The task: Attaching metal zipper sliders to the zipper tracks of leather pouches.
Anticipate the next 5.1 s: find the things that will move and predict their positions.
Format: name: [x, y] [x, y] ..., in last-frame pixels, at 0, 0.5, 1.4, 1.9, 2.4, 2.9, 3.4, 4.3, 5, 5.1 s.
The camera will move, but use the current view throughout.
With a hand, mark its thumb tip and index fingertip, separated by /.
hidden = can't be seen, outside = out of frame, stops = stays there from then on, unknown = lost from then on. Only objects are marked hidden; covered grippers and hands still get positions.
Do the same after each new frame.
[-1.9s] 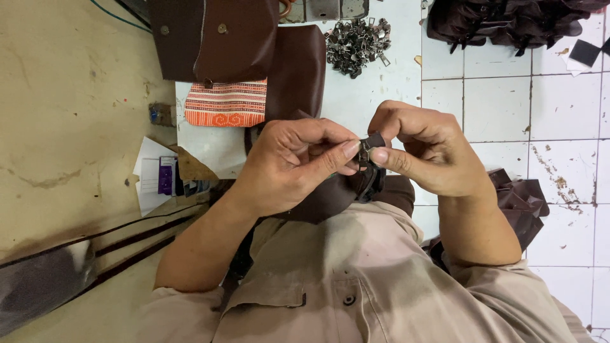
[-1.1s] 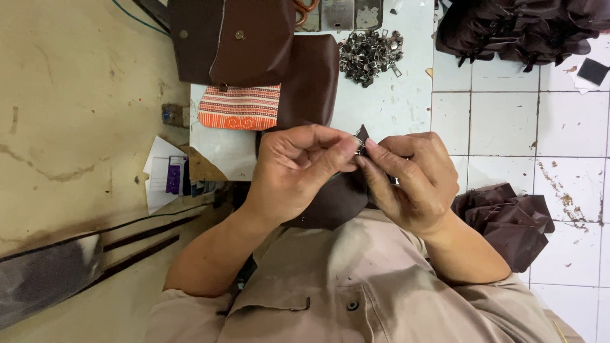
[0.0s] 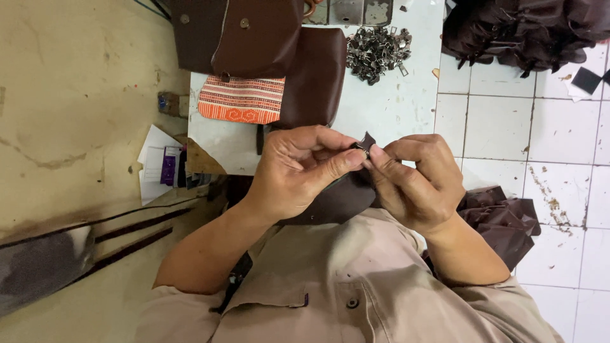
brown leather pouch: [338, 198] [332, 205] [334, 206] [325, 203] [277, 149] [296, 151] [306, 159] [306, 155] [296, 128] [290, 129]
metal zipper slider: [365, 153] [364, 152] [373, 157] [363, 161] [299, 139] [325, 114] [339, 135] [342, 172] [325, 171] [324, 172]
left hand: [358, 161]/[355, 150] [353, 150]/[358, 148] [370, 158]/[361, 160] [352, 142]/[354, 136] unknown
right hand: [369, 158]/[375, 152] [373, 157]/[376, 146] [375, 157]/[377, 147] [368, 152]/[368, 137] [312, 142]/[303, 137] [330, 115]/[330, 116] [345, 136]/[344, 139] [350, 166]/[348, 170] [332, 166]/[333, 172] [331, 164]/[331, 172]

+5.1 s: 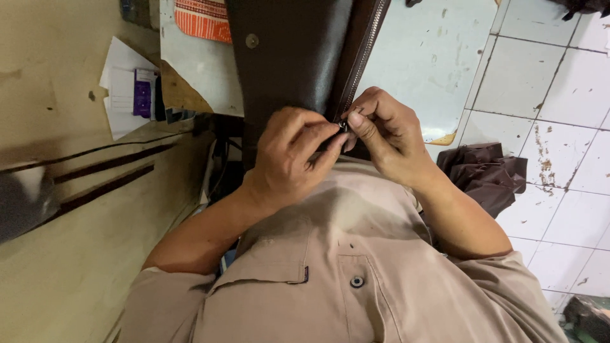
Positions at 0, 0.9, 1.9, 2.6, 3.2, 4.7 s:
brown leather pouch: [300, 59] [303, 44] [323, 47] [440, 117] [516, 232] hidden
metal zipper slider: [343, 124] [329, 137] [269, 121] [443, 86] hidden hidden
left hand: [340, 136]/[337, 129] [350, 69]/[329, 82] [282, 118]/[270, 98] [384, 134]/[380, 67] [337, 94]/[336, 66] outside
right hand: [354, 114]/[351, 124] [341, 136]/[337, 139] [354, 174]/[361, 138] [519, 175]/[521, 156] [483, 264]/[476, 263] [445, 120]/[456, 99]

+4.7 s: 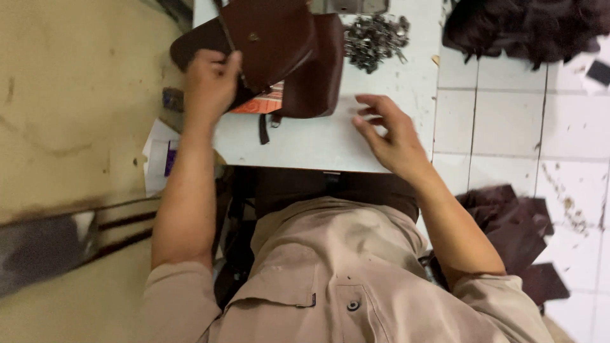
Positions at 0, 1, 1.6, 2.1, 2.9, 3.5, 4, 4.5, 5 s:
brown leather pouch: [255, 46] [208, 196] [263, 187] [294, 148] [297, 118] [292, 121] [285, 126] [256, 134] [266, 146]
pile of metal zipper sliders: [375, 40] [375, 40] [375, 40] [375, 40] [375, 40] [375, 40] [280, 32] [291, 55] [291, 55]
left hand: [235, 55]/[221, 59] [285, 186]/[274, 186] [244, 109]/[236, 131] [267, 110]/[255, 126] [289, 141]/[277, 130] [279, 94]/[261, 88] [270, 107]/[254, 104] [247, 190]/[242, 185] [280, 103]/[264, 106]
right hand: [356, 121]/[356, 102] [229, 145]/[220, 124] [265, 113]/[274, 119] [337, 35]/[328, 27] [342, 30]/[332, 29] [336, 52]/[326, 47] [281, 59]/[266, 30] [334, 34]/[328, 29] [336, 72]/[339, 67]

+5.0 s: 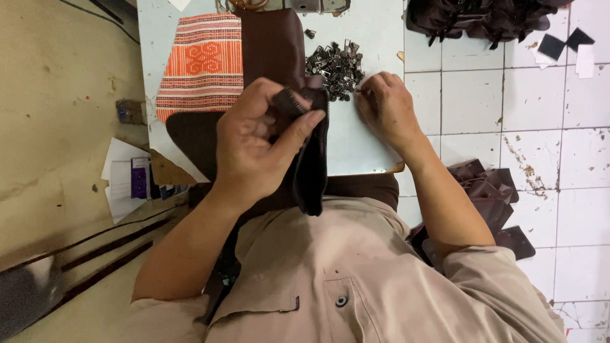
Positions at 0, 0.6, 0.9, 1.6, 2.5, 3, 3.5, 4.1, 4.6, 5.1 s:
brown leather pouch: [291, 157] [277, 143] [272, 146] [258, 188] [260, 194] [262, 196] [261, 200] [254, 203] [260, 198] [264, 201]
metal zipper slider: [357, 91] [335, 149] [265, 210] [309, 86] [324, 93] [333, 105] [315, 101] [301, 107] [305, 111] [311, 132]
left hand: [317, 117]/[301, 115] [297, 106]/[292, 96] [255, 196]/[251, 188] [294, 90]/[289, 75] [310, 114]/[311, 91] [311, 126]/[316, 108] [314, 127]/[316, 109] [299, 123]/[304, 120] [289, 126]/[299, 116] [296, 137]/[306, 129]
right hand: [360, 95]/[363, 91] [327, 147]/[332, 136] [277, 215]/[264, 209] [315, 94]/[320, 83] [321, 100]/[332, 83] [331, 105]/[339, 90] [317, 100]/[315, 93] [305, 106]/[300, 102] [319, 118]/[304, 84] [325, 140]/[328, 93]

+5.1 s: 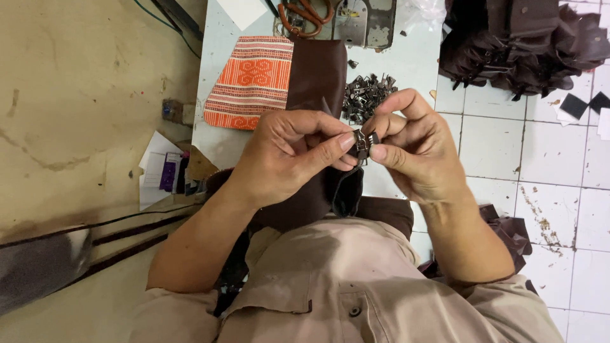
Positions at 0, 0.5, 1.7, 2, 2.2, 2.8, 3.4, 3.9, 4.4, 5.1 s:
brown leather pouch: [310, 198] [310, 207] [315, 208] [319, 207] [319, 207] [317, 209] [318, 209] [317, 210] [309, 210] [303, 179]
metal zipper slider: [362, 143] [363, 166] [354, 160] [354, 159] [355, 162] [354, 168] [357, 166] [353, 160] [358, 172] [325, 157]
left hand: [352, 144]/[359, 139] [360, 161]/[362, 166] [349, 149]/[352, 157] [348, 154]/[349, 162] [349, 159]/[347, 167] [351, 162]/[347, 166] [350, 167]/[346, 167] [353, 168]/[347, 162] [350, 158]/[342, 162] [302, 86]/[299, 110]
right hand: [372, 152]/[381, 112] [374, 170]/[377, 117] [356, 166]/[368, 152] [357, 164]/[368, 156] [357, 163]/[366, 161] [354, 169]/[366, 160] [357, 167]/[366, 162] [353, 166]/[362, 159] [346, 163]/[357, 157] [343, 163]/[329, 152]

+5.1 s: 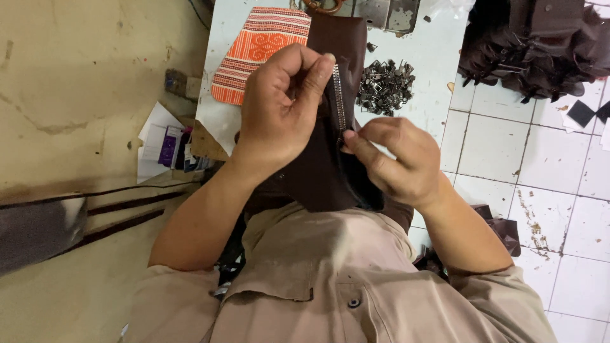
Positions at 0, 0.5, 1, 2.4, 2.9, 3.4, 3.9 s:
brown leather pouch: [319, 162] [296, 140] [310, 98] [300, 106] [306, 75] [296, 90] [297, 94]
metal zipper slider: [343, 141] [320, 150] [332, 94] [332, 93] [330, 117] [331, 128] [326, 128]
left hand: [329, 60]/[321, 87] [251, 3]/[238, 46] [324, 30]/[312, 15] [356, 55]/[325, 62] [329, 87]/[324, 79] [327, 144]/[328, 135] [317, 134]/[317, 131]
right hand: [362, 149]/[348, 136] [324, 155]/[329, 161] [342, 94]/[339, 96] [339, 86]/[341, 96] [339, 114]/[337, 124] [338, 122]/[335, 127] [335, 124]/[333, 130]

